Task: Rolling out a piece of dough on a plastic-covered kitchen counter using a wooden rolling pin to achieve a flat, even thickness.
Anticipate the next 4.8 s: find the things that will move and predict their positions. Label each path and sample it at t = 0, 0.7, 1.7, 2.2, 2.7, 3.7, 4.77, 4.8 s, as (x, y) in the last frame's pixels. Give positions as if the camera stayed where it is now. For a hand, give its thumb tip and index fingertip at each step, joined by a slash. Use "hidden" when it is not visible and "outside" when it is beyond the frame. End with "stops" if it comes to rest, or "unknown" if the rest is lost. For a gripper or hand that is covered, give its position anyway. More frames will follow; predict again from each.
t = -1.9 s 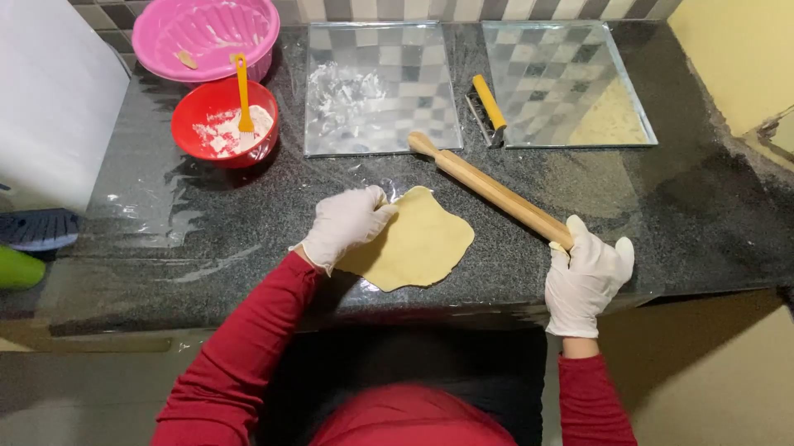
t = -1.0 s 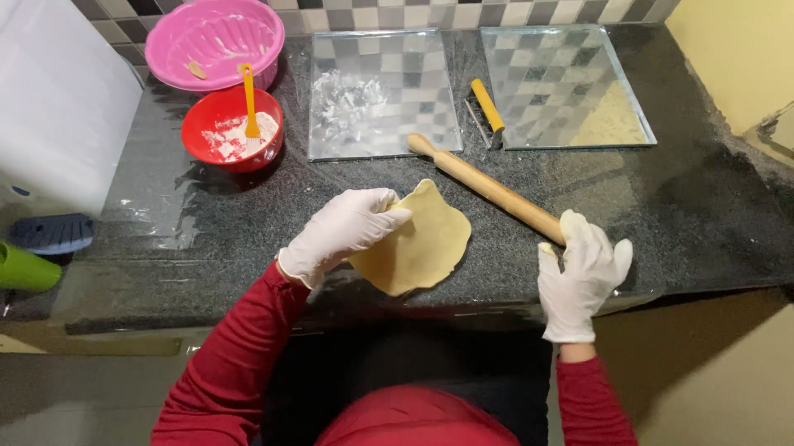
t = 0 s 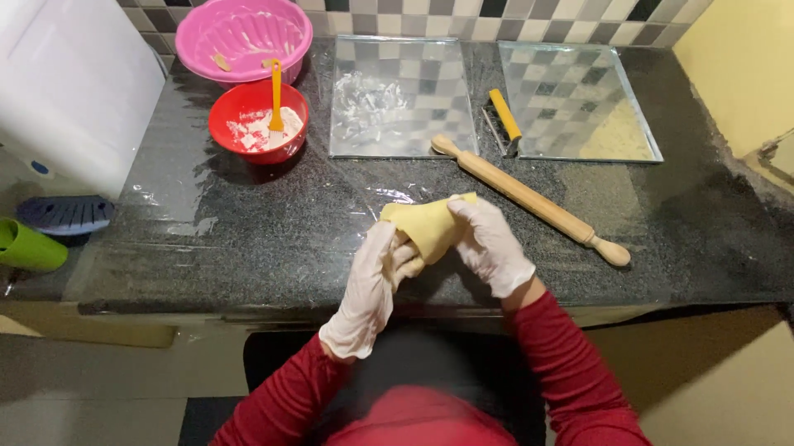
flat yellow dough: (427, 225) (392, 226) (402, 229) (402, 229) (407, 233) (430, 223) (375, 234) (375, 234)
left hand: (392, 222)/(407, 215) (269, 247)/(296, 243) (360, 257)/(331, 215) (376, 268)/(364, 223) (374, 224)/(343, 187) (432, 165)/(429, 173) (339, 216)/(325, 226) (337, 215)/(323, 226)
right hand: (449, 202)/(456, 195) (422, 204)/(420, 198) (460, 203)/(465, 204) (502, 196)/(505, 166) (505, 197)/(509, 167) (410, 197)/(407, 187) (433, 227)/(432, 205) (435, 227)/(434, 203)

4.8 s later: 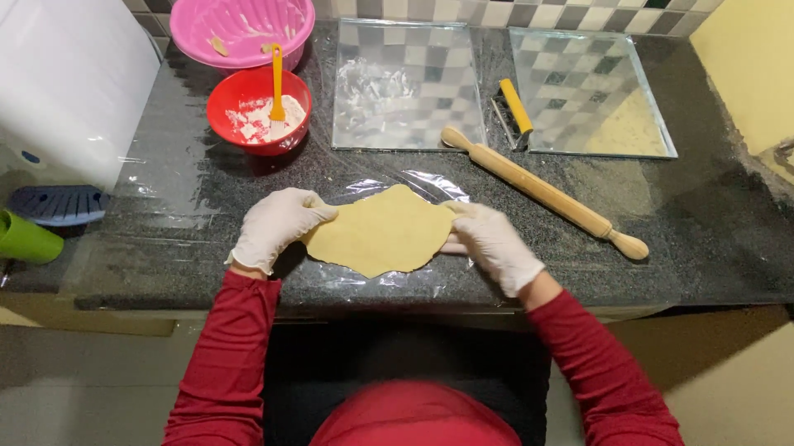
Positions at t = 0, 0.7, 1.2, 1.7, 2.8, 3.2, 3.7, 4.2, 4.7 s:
wooden rolling pin: (541, 191) (485, 202) (433, 247) (454, 223) (430, 255) (451, 216) (448, 226) (422, 264) (443, 226)
left hand: (341, 209)/(325, 220) (347, 156)/(341, 139) (442, 220)/(437, 182) (489, 180)/(496, 140) (431, 252)/(421, 184) (484, 180)/(493, 140) (469, 204)/(476, 155) (406, 275)/(415, 215) (458, 215)/(454, 167)
right hand: (444, 225)/(442, 198) (481, 219)/(491, 187) (433, 267)/(437, 240) (475, 230)/(485, 195) (417, 305)/(417, 242) (433, 210)/(458, 192) (430, 238)/(456, 181) (393, 335)/(407, 263) (431, 227)/(455, 178)

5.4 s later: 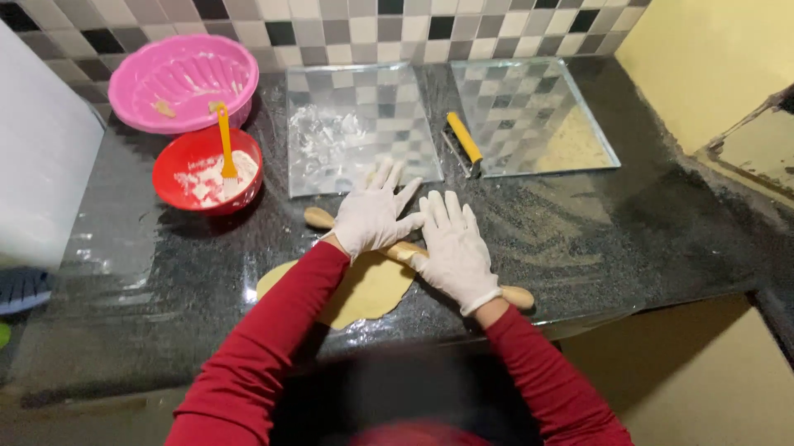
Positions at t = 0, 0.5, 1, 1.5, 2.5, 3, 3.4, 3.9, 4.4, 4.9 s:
wooden rolling pin: (416, 256) (401, 297) (408, 280) (426, 241) (396, 312) (392, 318) (407, 271) (418, 250) (406, 281) (388, 315)
left hand: (430, 223)/(421, 181) (394, 297)/(388, 236) (409, 273)/(414, 215) (443, 194)/(447, 148) (390, 360)/(390, 276) (392, 375)/(380, 290) (429, 272)/(418, 213) (438, 201)/(431, 165) (414, 275)/(401, 217) (379, 369)/(366, 278)
right hand: (403, 258)/(425, 202) (367, 361)/(398, 283) (392, 297)/(401, 255) (434, 211)/(441, 203) (371, 376)/(373, 313) (399, 345)/(404, 295) (426, 252)/(425, 227) (439, 225)/(441, 215) (385, 313)/(408, 249) (407, 372)/(410, 319)

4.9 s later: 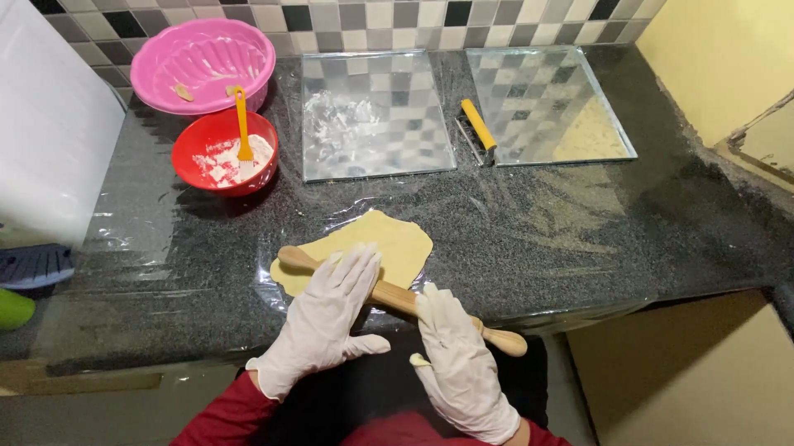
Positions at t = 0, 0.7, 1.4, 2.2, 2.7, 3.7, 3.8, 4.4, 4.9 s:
wooden rolling pin: (398, 299) (416, 246) (417, 236) (394, 294) (406, 245) (406, 251) (405, 261) (395, 292) (405, 237)
left hand: (389, 350)/(378, 261) (439, 227)/(413, 178) (436, 196)/(421, 163) (398, 349)/(375, 267) (422, 240)/(407, 183) (417, 246)/(401, 195) (411, 267)/(395, 203) (397, 343)/(370, 261) (413, 235)/(395, 176)
right hand: (415, 355)/(420, 302) (412, 244)/(436, 201) (416, 229)/(426, 191) (386, 361)/(400, 296) (395, 250)/(418, 200) (394, 274)/(415, 209) (385, 303)/(412, 227) (374, 369)/(403, 289) (406, 227)/(408, 186)

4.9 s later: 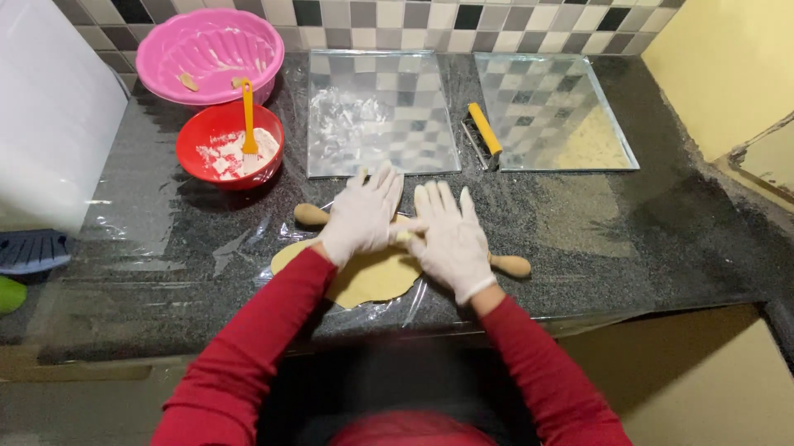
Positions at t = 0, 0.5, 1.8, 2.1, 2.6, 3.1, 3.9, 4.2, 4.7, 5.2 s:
wooden rolling pin: (409, 240) (415, 213) (407, 283) (414, 244) (419, 210) (416, 241) (414, 286) (413, 251) (413, 210) (413, 234)
left hand: (416, 239)/(401, 179) (421, 152)/(405, 122) (402, 319)/(385, 251) (414, 248)/(411, 184) (412, 153)/(394, 126) (419, 245)/(409, 187) (424, 353)/(387, 269) (410, 280)/(393, 204) (407, 173)/(386, 133) (411, 226)/(395, 183)
right hand: (412, 230)/(415, 189) (421, 168)/(437, 138) (369, 359)/(397, 276) (391, 262)/(411, 196) (410, 165)/(418, 144) (397, 258)/(410, 200) (377, 358)/(408, 288) (412, 269)/(410, 215) (390, 182)/(393, 144) (400, 258)/(399, 204)

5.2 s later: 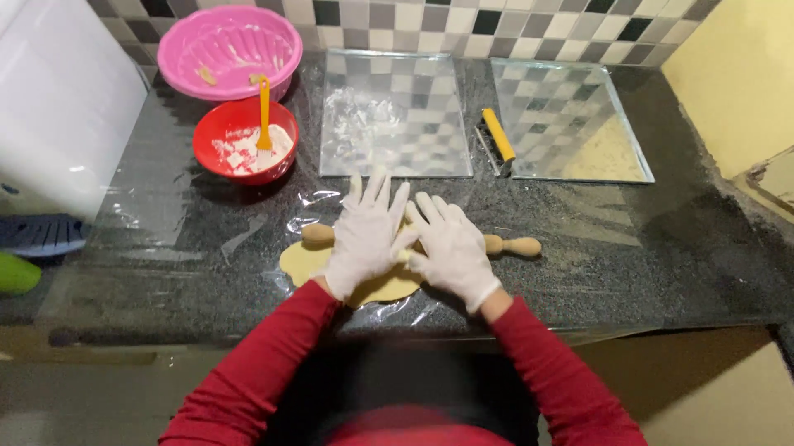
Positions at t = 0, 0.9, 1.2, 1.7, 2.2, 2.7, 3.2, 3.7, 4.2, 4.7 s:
wooden rolling pin: (421, 240) (419, 266) (420, 223) (419, 216) (419, 271) (420, 286) (420, 232) (419, 216) (418, 252) (420, 279)
left hand: (419, 233)/(405, 189) (419, 307)/(404, 237) (416, 206)/(412, 168) (406, 174)/(386, 161) (403, 302)/(400, 252) (414, 336)/(398, 281) (406, 239)/(400, 176) (410, 180)/(402, 144) (412, 271)/(382, 214) (417, 340)/(386, 275)
right hand: (407, 264)/(408, 210) (405, 313)/(416, 246) (408, 215)/(411, 183) (402, 194)/(409, 157) (394, 338)/(428, 252) (399, 370)/(438, 285) (411, 233)/(413, 195) (403, 198)/(406, 159) (411, 311)/(410, 229) (397, 359)/(413, 281)

